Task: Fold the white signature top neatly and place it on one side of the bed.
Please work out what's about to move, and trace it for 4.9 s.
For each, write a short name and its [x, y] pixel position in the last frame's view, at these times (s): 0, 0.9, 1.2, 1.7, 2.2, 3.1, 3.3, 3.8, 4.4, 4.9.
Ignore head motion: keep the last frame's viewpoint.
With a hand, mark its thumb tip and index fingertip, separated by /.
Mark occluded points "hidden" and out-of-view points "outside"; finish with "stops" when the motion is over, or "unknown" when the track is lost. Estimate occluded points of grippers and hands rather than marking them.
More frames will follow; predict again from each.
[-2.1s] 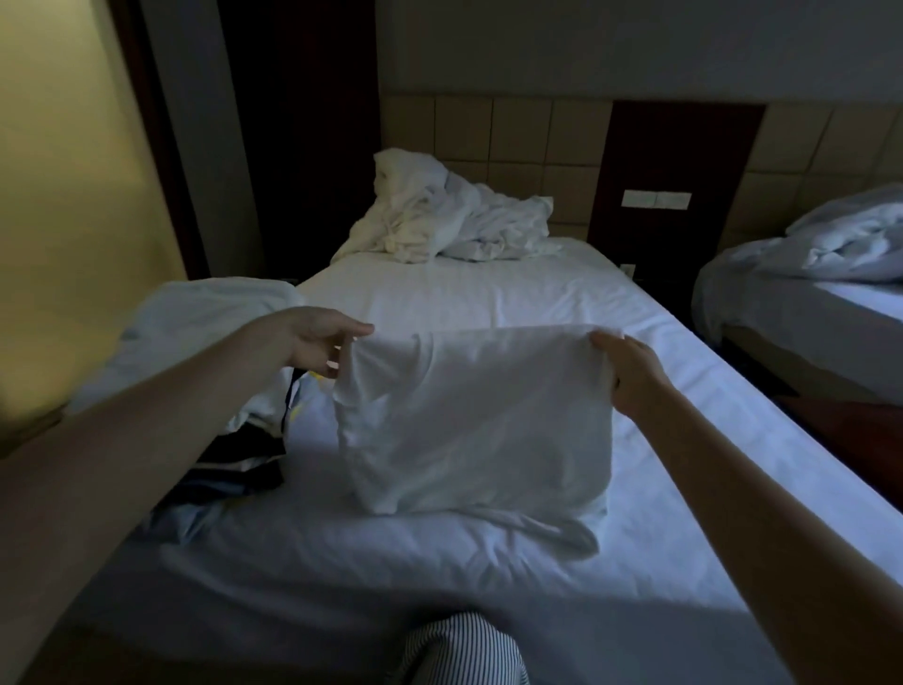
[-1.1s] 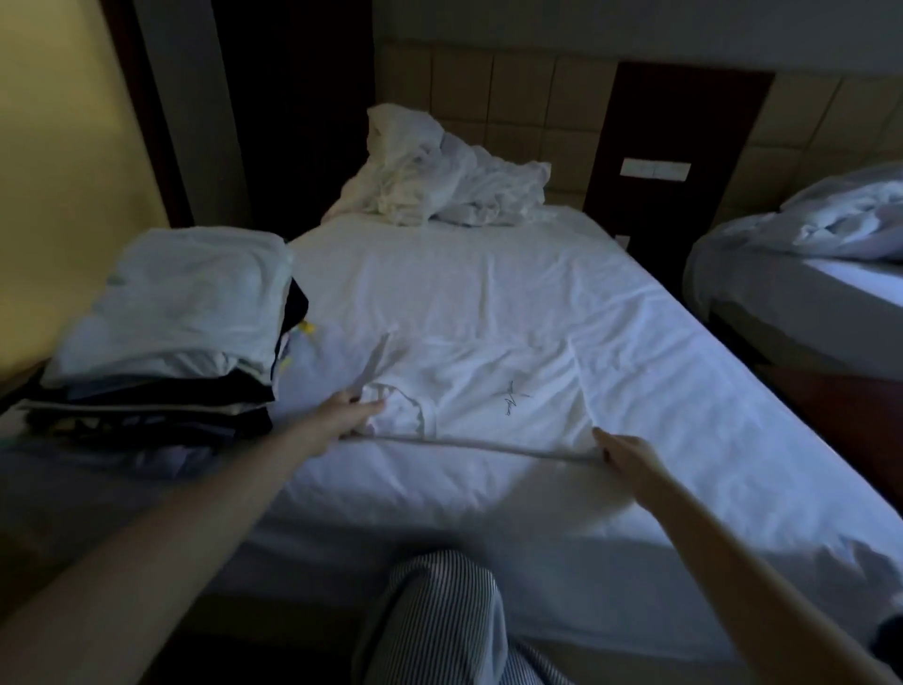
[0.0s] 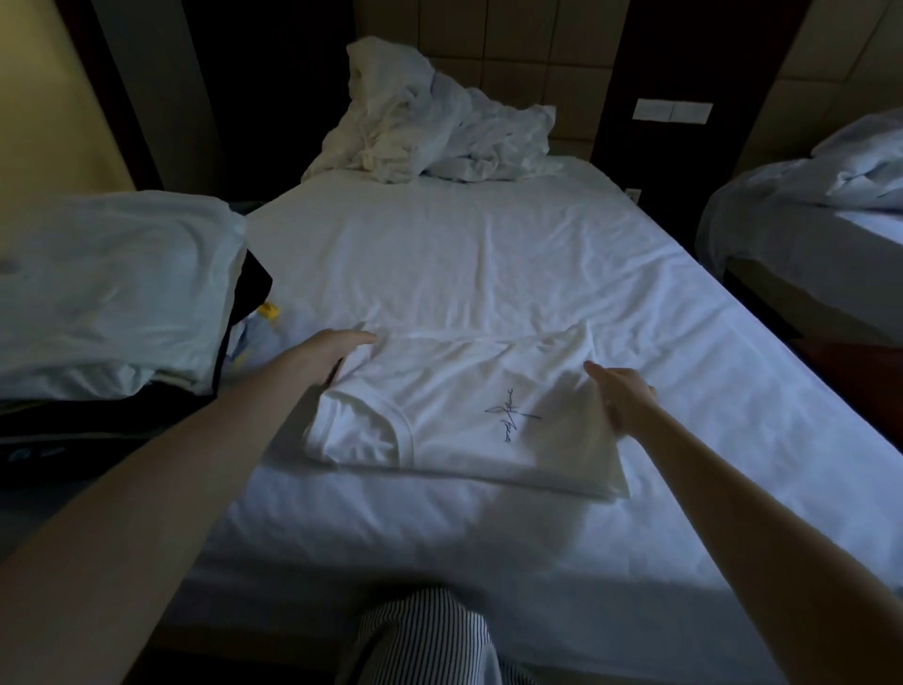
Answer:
white signature T-shirt: [473, 410] [471, 413] [473, 407] [469, 407] [475, 408] [463, 427] [468, 441] [468, 440] [487, 481] [481, 480]
left hand: [380, 339]/[366, 346] [481, 371]/[484, 353] [436, 336]/[429, 341] [412, 335]/[404, 341] [413, 332]/[407, 331] [450, 399]/[457, 377] [449, 419]/[449, 396] [430, 430]/[394, 428] [414, 406]/[410, 430] [431, 413]/[419, 416]
right hand: [579, 359]/[586, 381] [490, 370]/[481, 353] [527, 358]/[521, 339] [525, 358]/[520, 338] [524, 358]/[521, 337] [500, 395]/[512, 392] [500, 424]/[521, 413] [468, 410]/[495, 406] [526, 417]/[538, 444] [528, 448]/[523, 414]

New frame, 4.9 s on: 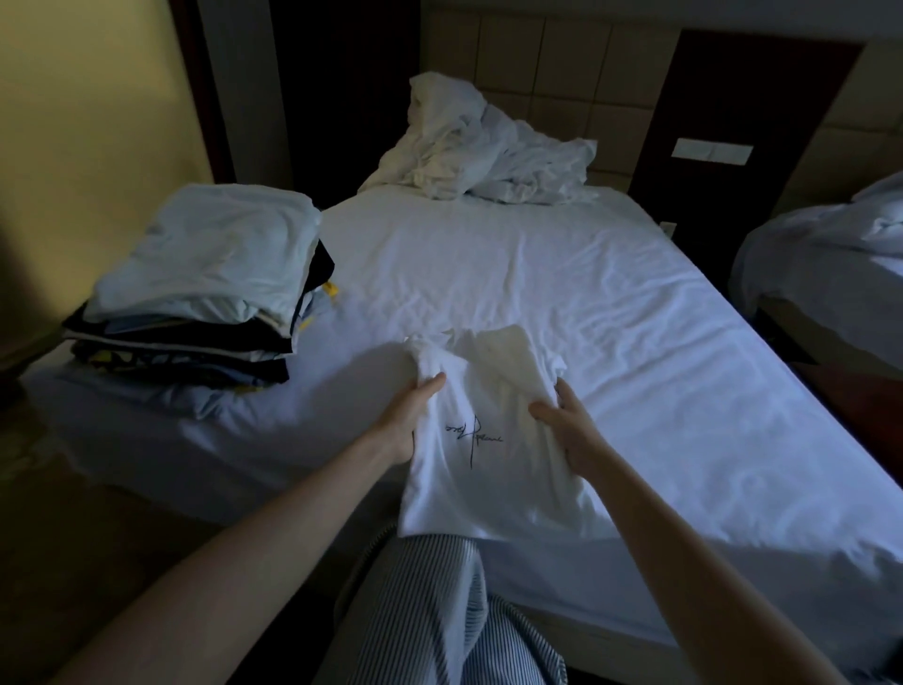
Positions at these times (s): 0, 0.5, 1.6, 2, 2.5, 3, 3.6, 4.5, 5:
white signature T-shirt: [491, 431] [478, 450] [219, 257] [210, 257] [212, 266] [220, 279] [220, 283] [218, 275] [231, 290]
stack of folded clothes: [205, 285] [205, 285] [205, 285] [205, 285] [205, 285] [205, 285] [185, 416] [130, 371] [199, 301]
left hand: [456, 367]/[446, 379] [428, 387]/[439, 399] [154, 248]/[153, 256] [119, 278]/[111, 288] [190, 268]/[196, 249] [187, 224]/[184, 235] [198, 253]/[197, 276] [170, 218]/[195, 284] unknown
right hand: [532, 408]/[531, 383] [526, 415]/[524, 390] [282, 264]/[290, 287] [262, 282]/[291, 289] [200, 281]/[228, 252] [243, 223]/[261, 240] [243, 232]/[301, 288] [255, 225]/[288, 299] unknown

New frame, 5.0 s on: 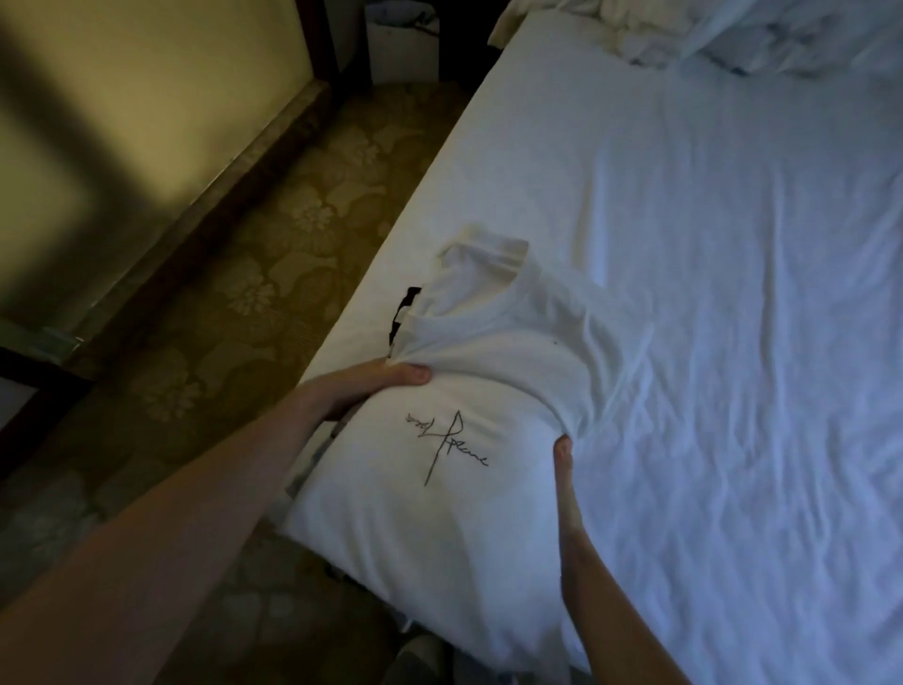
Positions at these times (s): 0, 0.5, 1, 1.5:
white signature T-shirt: [461, 440] [471, 447] [467, 468] [467, 455]
stack of folded clothes: [424, 442] [452, 337] stops

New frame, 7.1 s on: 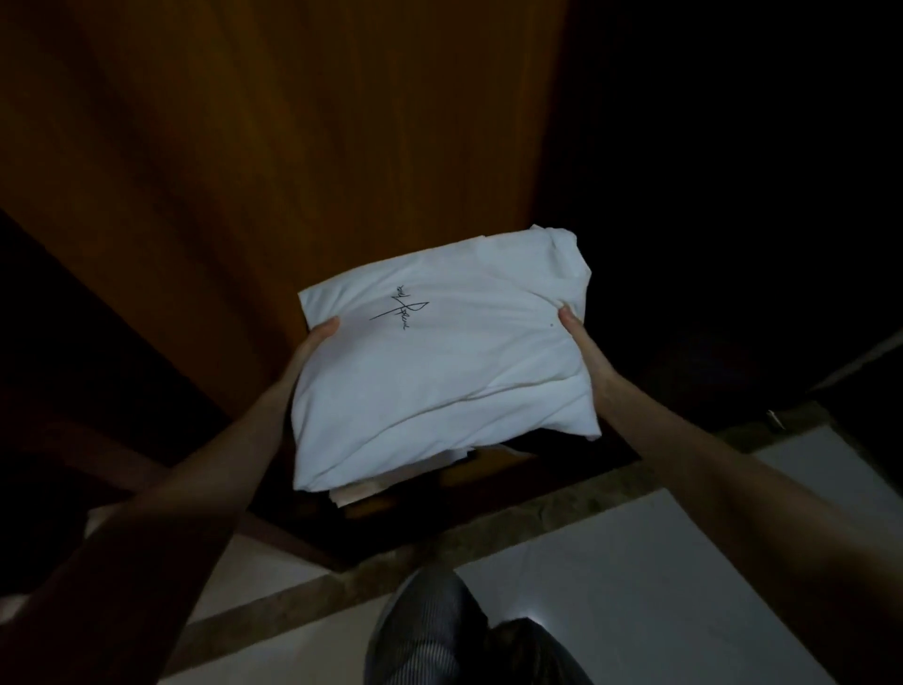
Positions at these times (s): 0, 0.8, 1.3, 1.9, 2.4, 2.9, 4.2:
white signature T-shirt: hidden hidden hidden [392, 406] [386, 394] [387, 382] [389, 396]
stack of folded clothes: hidden hidden hidden [417, 450] [405, 442] stops

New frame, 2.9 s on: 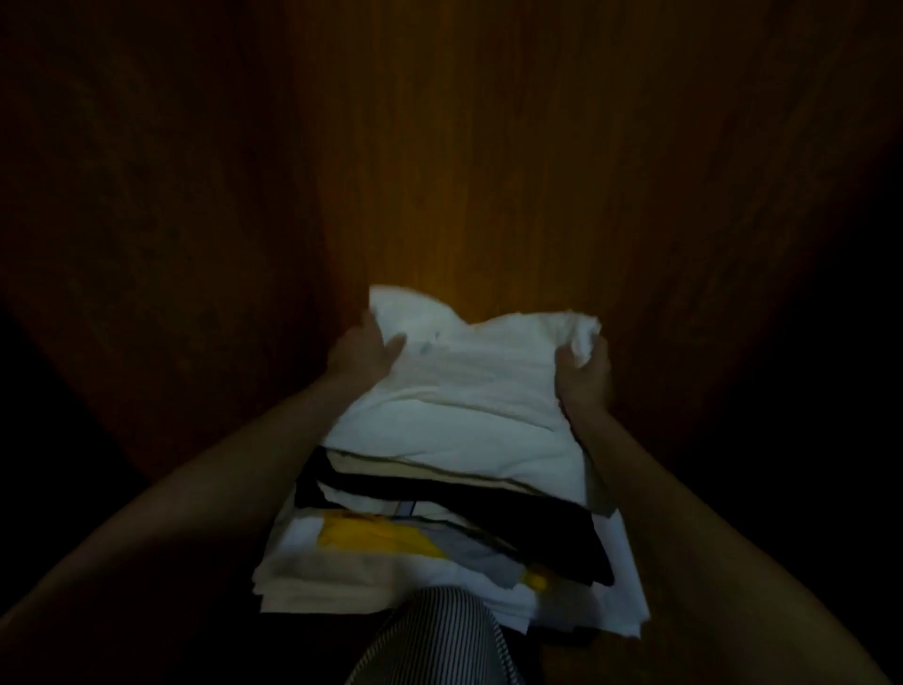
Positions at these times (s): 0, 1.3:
left hand: [405, 332]/[369, 316] [444, 468]/[433, 401]
right hand: [560, 347]/[581, 335] [482, 462]/[500, 422]

